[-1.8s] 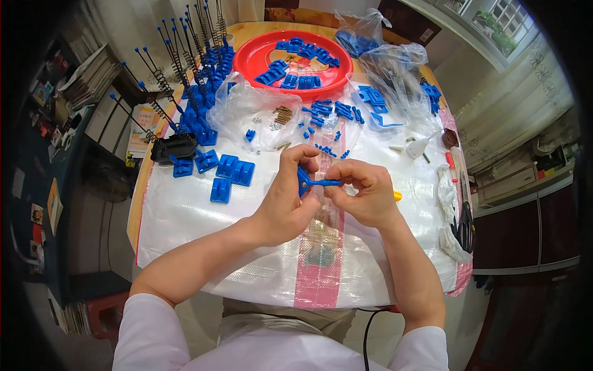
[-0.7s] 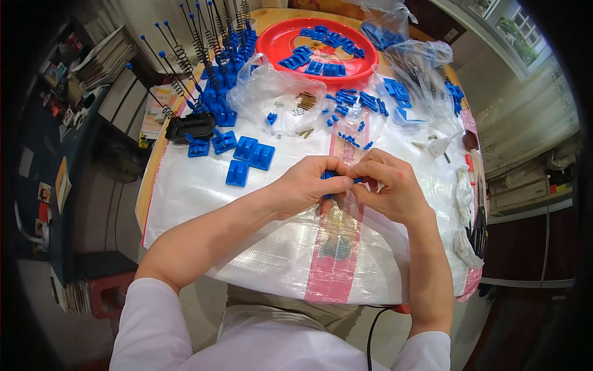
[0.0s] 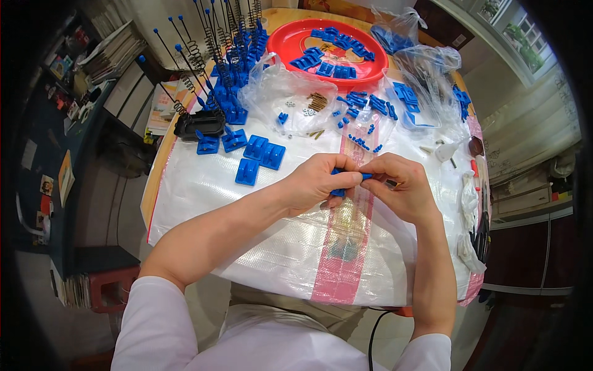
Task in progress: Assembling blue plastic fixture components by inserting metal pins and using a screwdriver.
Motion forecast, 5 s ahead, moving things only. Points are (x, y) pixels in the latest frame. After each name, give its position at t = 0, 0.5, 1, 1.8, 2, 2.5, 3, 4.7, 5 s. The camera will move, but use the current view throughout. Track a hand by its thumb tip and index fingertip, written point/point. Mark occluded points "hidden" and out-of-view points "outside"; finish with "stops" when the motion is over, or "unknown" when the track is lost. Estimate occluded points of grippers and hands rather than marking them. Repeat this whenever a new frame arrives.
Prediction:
blue plastic base with pivoting stem: (341, 183) (342, 184) (351, 179) (349, 184) (350, 183) (349, 184) (353, 181) stops
left hand: (359, 176)/(361, 177) (358, 177)/(361, 172) (360, 190)/(366, 180) (360, 183)/(365, 176) (361, 181)/(368, 175) (359, 178)/(365, 174) stops

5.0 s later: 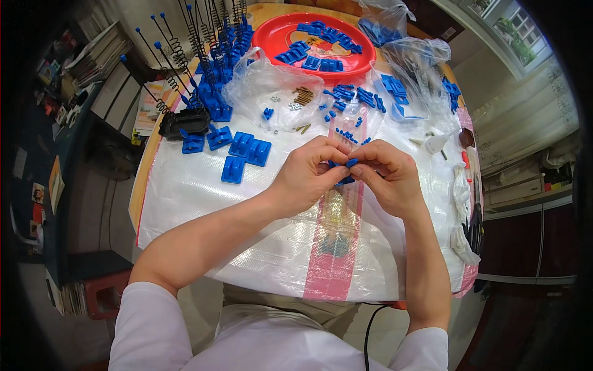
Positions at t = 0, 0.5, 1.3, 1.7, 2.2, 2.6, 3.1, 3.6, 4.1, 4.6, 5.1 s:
right hand: (353, 171)/(351, 157) (354, 169)/(352, 158) (361, 161)/(354, 148) (354, 170)/(350, 149) stops

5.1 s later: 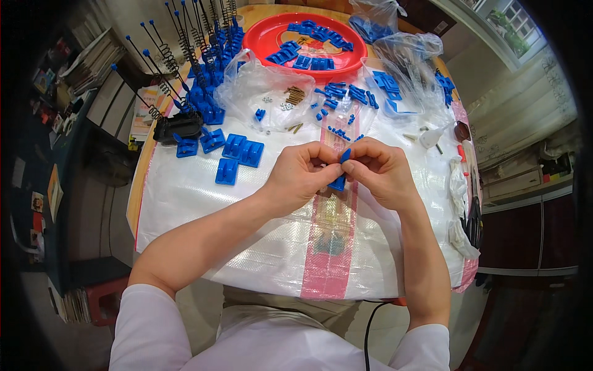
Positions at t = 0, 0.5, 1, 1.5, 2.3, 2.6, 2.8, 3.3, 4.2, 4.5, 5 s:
blue plastic base with pivoting stem: (339, 178) (338, 179) (327, 173) (331, 191) (336, 171) (334, 173) (335, 173) stops
left hand: (338, 168)/(342, 161) (341, 175)/(344, 170) (336, 176)/(340, 170) (343, 199)/(347, 191) (336, 170)/(343, 161) (335, 173)/(344, 162) (336, 173)/(345, 163) (338, 173)/(346, 165) (340, 170)/(344, 163) stops
right hand: (345, 166)/(342, 156) (359, 150)/(355, 147) (348, 142)/(346, 136) (309, 127)/(306, 120) (356, 161)/(348, 150) (351, 169)/(346, 154) (349, 171)/(347, 156) (347, 171)/(344, 156) (344, 171)/(342, 154) (344, 171)/(342, 154) (347, 170)/(344, 149)

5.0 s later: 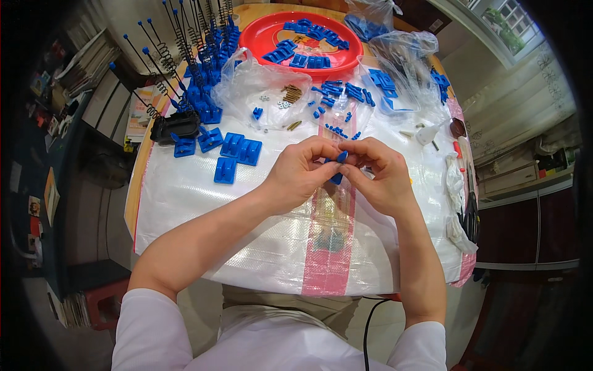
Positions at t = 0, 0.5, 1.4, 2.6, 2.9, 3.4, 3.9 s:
blue plastic base with pivoting stem: (337, 172) (334, 165) (315, 136) (325, 104) (338, 80) (361, 50) (372, 35)
left hand: (338, 166)/(343, 160) (333, 161)/(341, 153) (314, 130)/(320, 125) (324, 90)/(334, 86) (339, 60)/(347, 60) (371, 24)/(371, 26) (384, 9)/(383, 16)
right hand: (345, 167)/(342, 146) (380, 142)/(378, 138) (378, 145)/(375, 139) (372, 146)/(369, 139) stops

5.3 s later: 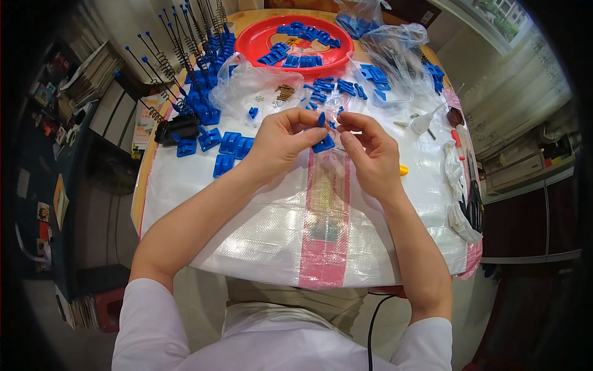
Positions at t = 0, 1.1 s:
right hand: (343, 135)/(342, 117) (358, 135)/(358, 130)

